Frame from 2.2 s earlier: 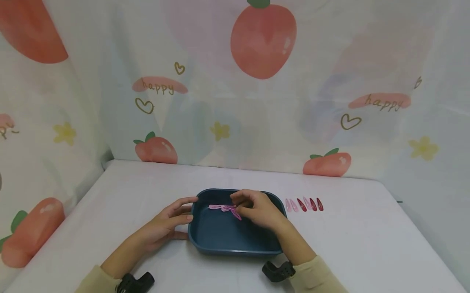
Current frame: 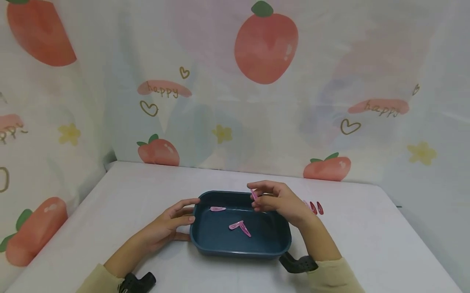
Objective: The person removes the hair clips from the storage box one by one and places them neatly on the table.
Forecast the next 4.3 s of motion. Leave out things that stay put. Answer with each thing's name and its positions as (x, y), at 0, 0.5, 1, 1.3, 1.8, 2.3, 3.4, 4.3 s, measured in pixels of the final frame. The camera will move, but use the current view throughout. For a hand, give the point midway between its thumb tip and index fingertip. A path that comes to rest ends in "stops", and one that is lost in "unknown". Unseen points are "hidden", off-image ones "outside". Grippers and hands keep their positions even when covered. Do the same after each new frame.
bright pink hair clip: (255, 195) (271, 196) (293, 190) (299, 188) (307, 186) (315, 187) (325, 197) (326, 204)
right hand: (259, 193) (275, 194) (296, 188) (304, 186) (311, 184) (320, 183) (330, 195) (332, 202)

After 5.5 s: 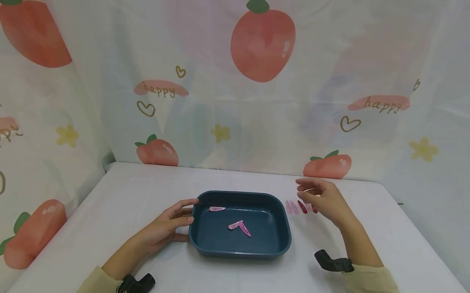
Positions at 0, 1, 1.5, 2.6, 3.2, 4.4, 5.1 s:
bright pink hair clip: (245, 230) (245, 230) (245, 230) (242, 227) (241, 228) (250, 200) (255, 200)
right hand: (305, 187) (270, 188) (253, 201) (247, 223) (248, 224) (255, 199) (260, 195)

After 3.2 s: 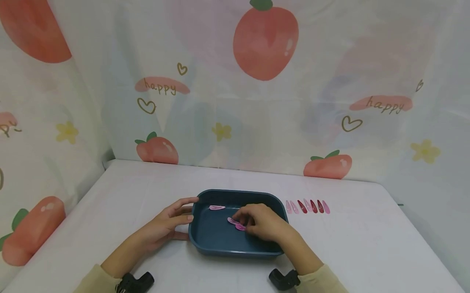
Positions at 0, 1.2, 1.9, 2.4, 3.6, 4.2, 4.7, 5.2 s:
bright pink hair clip: (241, 227) (250, 199) (255, 199) (264, 190) (296, 187) (309, 183) (314, 184) (320, 186)
right hand: (248, 223) (255, 198) (260, 194) (269, 183) (298, 185) (312, 181) (318, 181) (326, 180)

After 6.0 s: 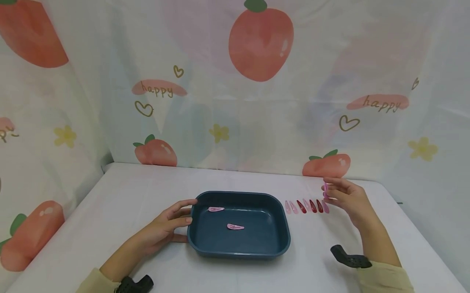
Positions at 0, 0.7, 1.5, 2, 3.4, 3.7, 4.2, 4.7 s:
bright pink hair clip: (325, 190) (330, 200) (329, 205) stops
right hand: (332, 184) (336, 194) (336, 201) (337, 203) (267, 190) (250, 195) (242, 209) (236, 225)

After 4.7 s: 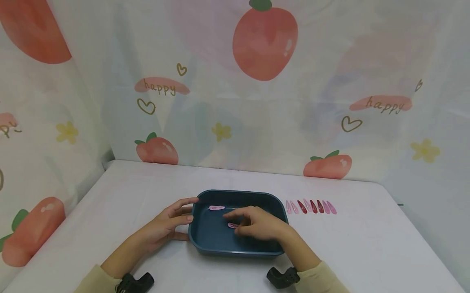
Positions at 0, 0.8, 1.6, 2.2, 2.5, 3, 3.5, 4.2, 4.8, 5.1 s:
light pink hair clip: (234, 225) hidden (238, 212) (242, 203) (247, 199) (255, 195) (272, 186) (298, 176) (315, 177) (322, 178)
right hand: (237, 224) (242, 226) (245, 208) (247, 200) (251, 196) (260, 191) (276, 183) (301, 173) (317, 173) (327, 174)

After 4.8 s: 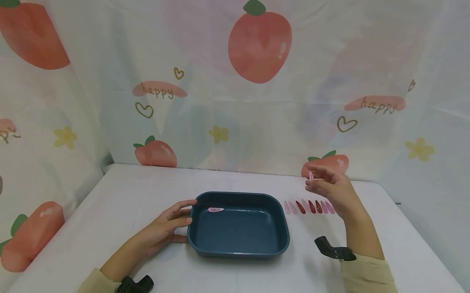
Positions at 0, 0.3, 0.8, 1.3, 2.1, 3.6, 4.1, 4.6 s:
light pink hair clip: (311, 177) (319, 178) (330, 182) (336, 191) (335, 204) stops
right hand: (314, 173) (324, 174) (335, 177) (340, 185) (341, 198) (277, 182) (244, 195) (220, 209)

